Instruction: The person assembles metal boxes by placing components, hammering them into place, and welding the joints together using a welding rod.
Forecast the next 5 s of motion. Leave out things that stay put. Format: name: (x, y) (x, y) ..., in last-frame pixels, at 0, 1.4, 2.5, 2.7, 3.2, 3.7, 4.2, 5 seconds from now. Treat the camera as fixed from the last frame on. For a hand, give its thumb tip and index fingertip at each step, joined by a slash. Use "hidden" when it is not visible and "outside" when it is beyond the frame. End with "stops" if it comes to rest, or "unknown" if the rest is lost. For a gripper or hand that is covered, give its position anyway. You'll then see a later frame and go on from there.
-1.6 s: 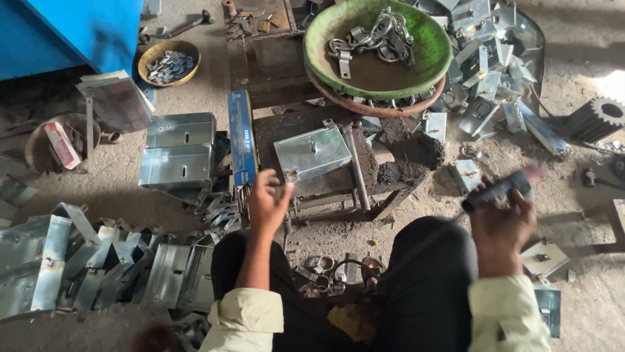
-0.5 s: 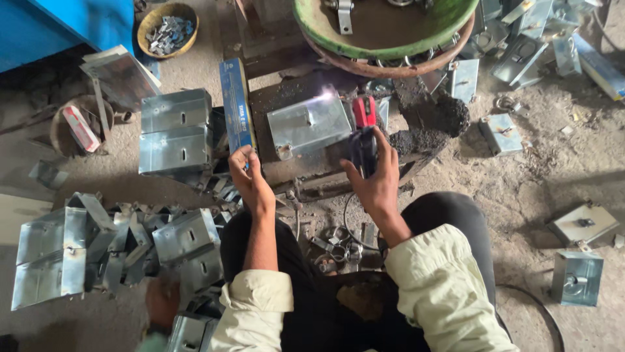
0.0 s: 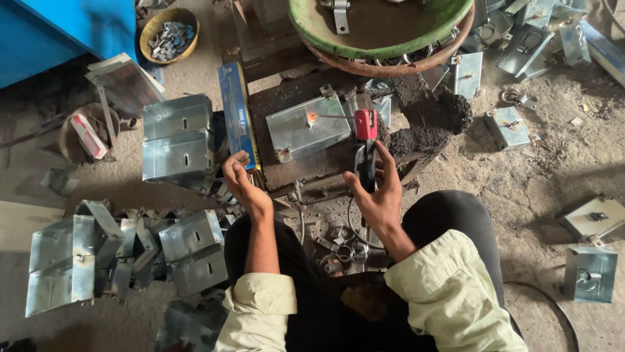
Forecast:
red and black electrode holder: (366, 149) (363, 146) (281, 180) (281, 178) (276, 178) (274, 177) (272, 175) (515, 229)
left hand: (233, 164)/(241, 153) (233, 166)/(246, 155) (203, 188)/(221, 171) (203, 188)/(220, 171) (201, 187)/(207, 161) (197, 185)/(204, 160) (198, 186)/(204, 160) (305, 162)/(271, 111)
right hand: (344, 175)/(379, 139) (353, 169)/(375, 137) (306, 204)/(285, 186) (306, 203)/(286, 184) (296, 205)/(280, 180) (295, 203)/(279, 181) (293, 204)/(277, 181) (536, 234)/(517, 217)

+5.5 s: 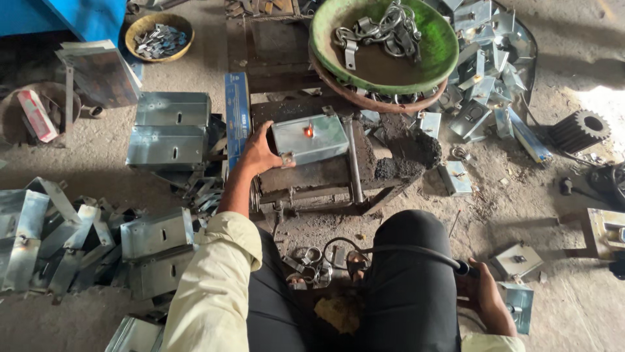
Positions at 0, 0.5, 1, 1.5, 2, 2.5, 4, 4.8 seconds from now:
galvanized metal box: (311, 140) (312, 127) (505, 232) (507, 266) hidden hidden hidden hidden
galvanized metal box with slot: hidden hidden hidden hidden hidden outside (315, 185) (310, 180)
metal ring latch with tab: (348, 46) (348, 46) (348, 46) (348, 46) (348, 46) (348, 46) (348, 46) (363, 70)
left hand: (293, 166)/(267, 122) (292, 163)/(277, 168) (482, 279)/(462, 237) (223, 211)/(220, 195) (182, 243)/(178, 234) (212, 318)/(183, 308) (345, 186)/(334, 166) (311, 160)/(308, 149)
right hand: (472, 262)/(449, 274) (402, 234)/(405, 220) (495, 259)/(507, 253) (598, 301)/(618, 296) (403, 182)/(397, 173) (355, 234)/(352, 217) (395, 138)/(394, 147) (372, 76)/(371, 65)

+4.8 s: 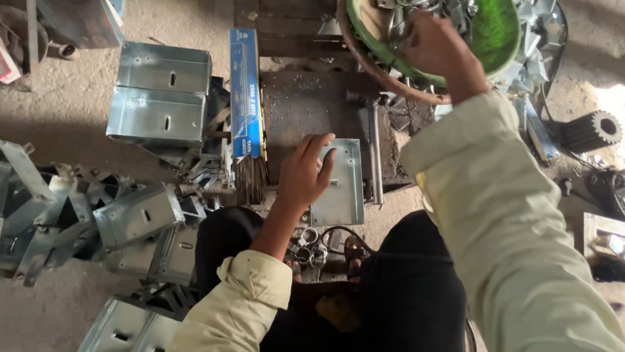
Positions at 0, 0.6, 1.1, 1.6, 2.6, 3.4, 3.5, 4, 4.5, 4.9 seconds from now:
galvanized metal box with slot: (335, 183) (336, 193) (341, 179) (337, 180) (342, 178) (341, 177) (340, 178) (337, 174) (319, 127) (325, 127)
metal ring latch with tab: (400, 37) (338, 189) (339, 180) (337, 189) (346, 184) (344, 181) (343, 182) (335, 185) (337, 146) (344, 150)
metal-handled hammer: (375, 149) (375, 149) (375, 149) (376, 141) (534, 307) (548, 323) (407, 217) (419, 177) (391, 183) (411, 197)
left hand: (333, 152)/(330, 137) (334, 177)/(334, 178) (344, 205)/(342, 191) (338, 219)/(344, 197) (351, 217)/(354, 197) (351, 216)/(352, 195) (347, 218)/(351, 197) (357, 222)/(344, 205) (331, 79)/(308, 94) (338, 80)/(317, 99)
right hand: (411, 46)/(412, 32) (358, 204)/(356, 186) (343, 178)/(340, 165) (372, 178)/(389, 171) (439, 291)/(431, 279) (523, 319)/(477, 275) (405, 244)/(393, 231) (405, 209)/(422, 184) (380, 209)/(398, 185) (395, 226)/(411, 203)

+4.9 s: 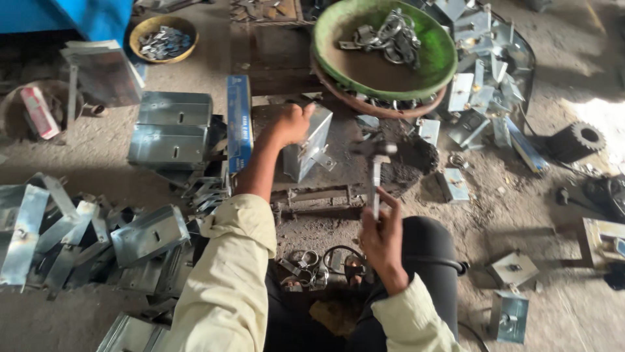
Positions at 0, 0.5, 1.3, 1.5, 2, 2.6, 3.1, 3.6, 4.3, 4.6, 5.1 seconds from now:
red and black electrode holder: (463, 267) (463, 267) (463, 267) (463, 267) (463, 267) (463, 267) (468, 272) (471, 276) (535, 233) (414, 192) (349, 175)
galvanized metal box with slot: (308, 143) (309, 148) (305, 145) (307, 136) (307, 139) (304, 144) (290, 135) (300, 142) (303, 147) stops
metal-handled hammer: (375, 186) (344, 184) (348, 173) (366, 162) (347, 166) (361, 176) (343, 155) stops
left hand: (313, 104)/(300, 122) (312, 107)/(301, 122) (309, 101)/(300, 115) (309, 103)/(297, 117) (308, 95)/(294, 103) (306, 107)/(297, 124) (263, 145)/(277, 148) (297, 145)/(287, 127) (298, 139)/(298, 132) stops
right hand: (365, 212)/(376, 191) (349, 210)/(350, 192) (354, 190)/(353, 173) (355, 191)/(358, 177) (353, 181)/(352, 165) (351, 169)/(356, 155) (429, 201)/(427, 191) (462, 267)/(452, 281) (553, 242)/(552, 227) (422, 201)/(422, 184) (330, 193)/(360, 174)

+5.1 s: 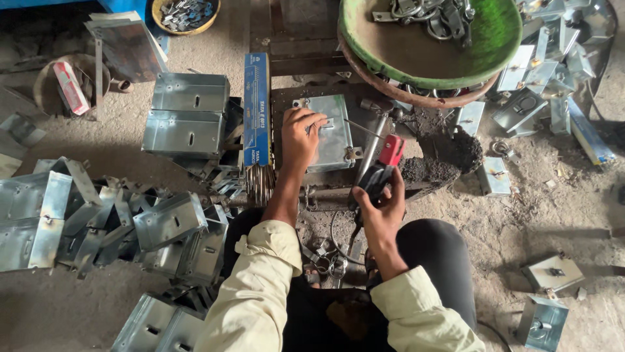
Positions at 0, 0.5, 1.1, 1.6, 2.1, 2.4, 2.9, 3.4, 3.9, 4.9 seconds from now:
red and black electrode holder: (380, 173) (375, 170) (372, 169) (372, 166) (370, 165) (369, 162) (436, 175) (503, 298) (541, 342) (541, 342)
galvanized metal box with slot: (327, 133) (325, 132) (323, 131) (325, 131) (324, 129) (324, 127) (324, 130) (336, 129) (338, 125) (353, 194)
left hand: (321, 123)/(322, 117) (323, 118)/(322, 115) (321, 118)/(322, 114) (318, 124)/(324, 116) (316, 121)/(323, 112) (315, 121)/(322, 114) (322, 117)/(324, 114) (328, 136)/(303, 129) (367, 157)/(307, 142) (299, 213)/(361, 214)
right hand: (357, 192)/(392, 168) (351, 190)/(387, 168) (347, 191)/(379, 170) (348, 189)/(378, 167) (347, 189)/(377, 167) (347, 189)/(377, 166) (460, 195)/(440, 178) (510, 279)/(479, 277) (505, 288)/(504, 278) (382, 188)/(393, 142)

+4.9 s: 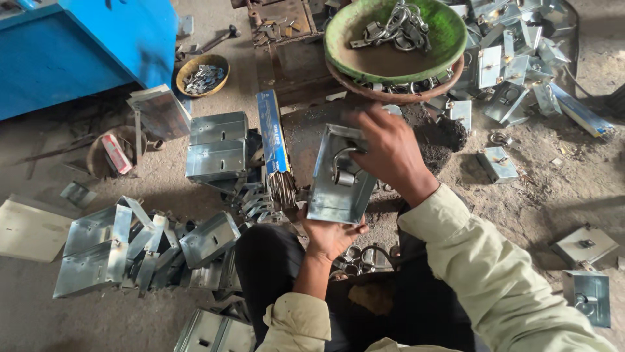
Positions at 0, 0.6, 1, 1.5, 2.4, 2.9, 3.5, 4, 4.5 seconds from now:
galvanized metal box with slot: (343, 176) (360, 177) (354, 173) (342, 169) (349, 176) (361, 184) (367, 190) (343, 179) (323, 177)
metal ring latch with tab: (344, 168) (363, 166) (356, 166) (338, 179) (343, 184) (367, 171) (369, 178) (340, 188) (322, 183)
left hand: (302, 198)/(352, 192) (314, 199)/(367, 209) (313, 201)/(362, 203) (303, 200)/(359, 198) (308, 201)/(349, 191) (314, 212)/(370, 214) (319, 211)/(373, 216) (314, 212)/(359, 207) (297, 205)/(346, 209)
right hand: (354, 154)/(350, 115) (365, 152)/(380, 131) (356, 158)/(362, 132) (516, 235)/(524, 237) (341, 236)/(339, 197) (378, 154)/(380, 144) (380, 163)/(383, 151) (411, 219)/(412, 212) (362, 217)/(360, 192)

